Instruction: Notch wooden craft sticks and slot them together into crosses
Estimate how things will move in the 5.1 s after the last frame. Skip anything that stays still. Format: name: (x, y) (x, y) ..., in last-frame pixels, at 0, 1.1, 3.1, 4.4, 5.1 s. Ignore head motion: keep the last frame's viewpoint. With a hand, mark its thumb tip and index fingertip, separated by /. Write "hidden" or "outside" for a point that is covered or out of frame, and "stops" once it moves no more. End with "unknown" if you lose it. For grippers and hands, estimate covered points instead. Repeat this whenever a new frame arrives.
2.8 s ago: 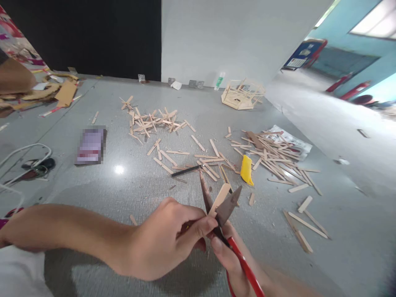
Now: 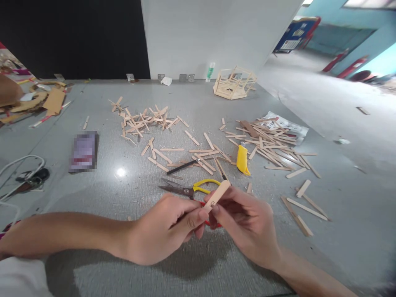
notched wooden craft stick: (216, 196) (213, 193) (197, 177) (197, 169) (194, 172)
scissors with red and yellow handles: (194, 193) (194, 193) hidden (257, 160) (257, 160)
slim yellow and black craft knife: (222, 171) (222, 171) (222, 171) (208, 186) (203, 187)
left hand: (213, 207)/(194, 239) (197, 202)/(183, 223) (190, 186)/(188, 191) (194, 182)/(188, 193) (195, 184)/(188, 197)
right hand: (208, 204)/(205, 209) (202, 198)/(207, 209) unknown

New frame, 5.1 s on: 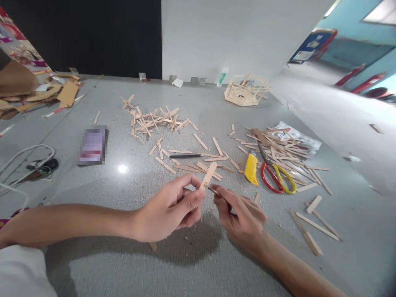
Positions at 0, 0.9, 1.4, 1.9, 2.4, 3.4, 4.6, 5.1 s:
notched wooden craft stick: (208, 177) (208, 178) (216, 180) (206, 179) (207, 171) (221, 185) (195, 164) (202, 180)
slim yellow and black craft knife: (217, 193) (219, 198) (221, 197) (223, 195) (216, 187) (242, 193) (221, 170) (220, 168)
left hand: (209, 189)/(199, 202) (211, 191)/(197, 214) (212, 194)/(204, 216) (212, 193)/(208, 203) (199, 180)/(201, 196) (192, 187)/(209, 179) (195, 173)/(190, 177) (198, 185)/(194, 189)
right hand: (219, 195)/(207, 186) (220, 196)/(208, 185) (221, 199)/(209, 206) (220, 194)/(208, 191) (217, 194)/(208, 187) (228, 198)/(224, 188) (219, 179)/(214, 187) (209, 172)/(210, 179)

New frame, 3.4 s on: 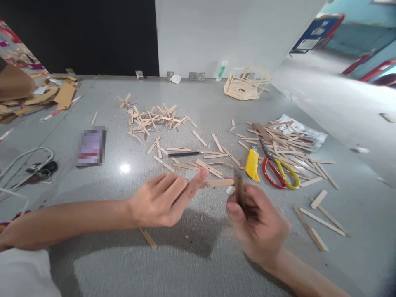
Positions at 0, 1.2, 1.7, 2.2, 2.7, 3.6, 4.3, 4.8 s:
notched wooden craft stick: (218, 183) (192, 161) (201, 178) (194, 164) (195, 164) (192, 164) (192, 163) (194, 159)
slim yellow and black craft knife: (239, 191) (219, 168) (218, 166) (221, 171) (202, 176) (199, 177) (198, 178) (202, 182)
left hand: (189, 186)/(206, 177) (193, 172)/(188, 176) (197, 184)/(193, 187) (194, 176)/(185, 185) (189, 172)/(182, 180) (184, 173)/(180, 181) (185, 174)/(181, 182) (187, 165)/(182, 178)
right hand: (226, 196)/(222, 185) (217, 176)/(213, 185) (207, 170)/(208, 176) (214, 176)/(207, 169) (206, 182)/(197, 169) (202, 180)/(190, 174) (199, 178)/(190, 174) (203, 181)/(195, 168)

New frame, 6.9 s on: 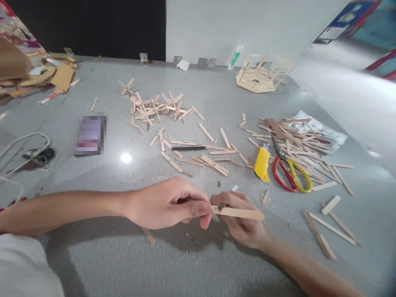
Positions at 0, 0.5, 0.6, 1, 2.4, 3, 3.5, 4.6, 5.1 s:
notched wooden craft stick: (236, 213) (221, 202) (216, 195) (202, 195) (195, 195) (195, 195) (204, 189) (211, 187) (210, 188)
slim yellow and black craft knife: (222, 205) (213, 194) (210, 188) (204, 186) (198, 185) (201, 184) (204, 181) stops
left hand: (224, 221)/(201, 233) (209, 199)/(199, 208) (205, 191)/(196, 202) (194, 188)/(195, 192) (190, 185)/(189, 189) (189, 185)/(189, 190) (194, 183)/(191, 185) (197, 189)/(189, 200) (197, 190)/(187, 200)
right hand: (218, 204)/(213, 217) (210, 190)/(211, 204) (208, 185)/(210, 197) (205, 183)/(200, 188) (203, 183)/(193, 187) (205, 181)/(197, 184) (208, 181)/(200, 182) (214, 182)/(203, 188) (213, 181)/(202, 189)

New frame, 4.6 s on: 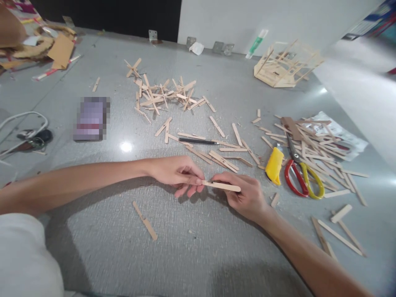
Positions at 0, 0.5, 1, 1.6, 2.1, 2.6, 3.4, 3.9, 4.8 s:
notched wooden craft stick: (221, 186) (221, 187) (219, 190) (218, 195) (217, 195) (218, 190) (201, 190) (200, 194) (198, 194)
slim yellow and black craft knife: (213, 181) (213, 180) (213, 183) (213, 184) (214, 182) (216, 180) (208, 185) stops
left hand: (206, 187)/(195, 198) (206, 188)/(194, 197) (204, 188)/(193, 196) (203, 190)/(193, 198) (204, 190)/(193, 198) (204, 189)/(194, 196) (199, 174)/(198, 181) (199, 176)/(196, 185) (197, 178)/(195, 190)
right hand: (223, 180)/(211, 185) (222, 179)/(210, 186) (216, 179)/(213, 190) (214, 178)/(211, 189) (214, 177)/(212, 190) (218, 174)/(215, 183) (209, 183)/(207, 185) (209, 186)/(202, 183) (208, 186)/(203, 184)

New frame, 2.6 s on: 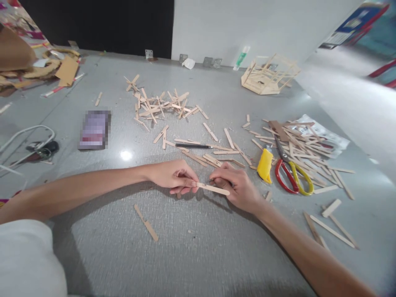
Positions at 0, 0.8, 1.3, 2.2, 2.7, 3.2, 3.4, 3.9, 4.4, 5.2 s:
notched wooden craft stick: (213, 189) (198, 191) (198, 195) (196, 195) (195, 195) (196, 196) (196, 195) (218, 185) (216, 182) (218, 186)
slim yellow and black craft knife: (211, 181) (205, 186) (202, 186) (202, 187) (201, 187) (202, 188) (202, 188) (210, 181) (230, 189) (231, 191)
left hand: (200, 189)/(191, 197) (196, 176)/(195, 183) (195, 178)/(193, 187) (194, 180)/(192, 191) (194, 181)/(193, 191) (193, 181)/(194, 191) (193, 182)/(193, 190) (207, 187)/(205, 191) (206, 186)/(202, 192) (208, 192)/(199, 199)
right hand: (213, 175)/(211, 184) (205, 184)/(204, 186) (205, 187)/(199, 185) (204, 187)/(200, 186) (203, 189)/(201, 188) (204, 189)/(201, 190) (205, 188)/(202, 188) (218, 180)/(208, 185) (217, 182)/(209, 188) (210, 186)/(212, 199)

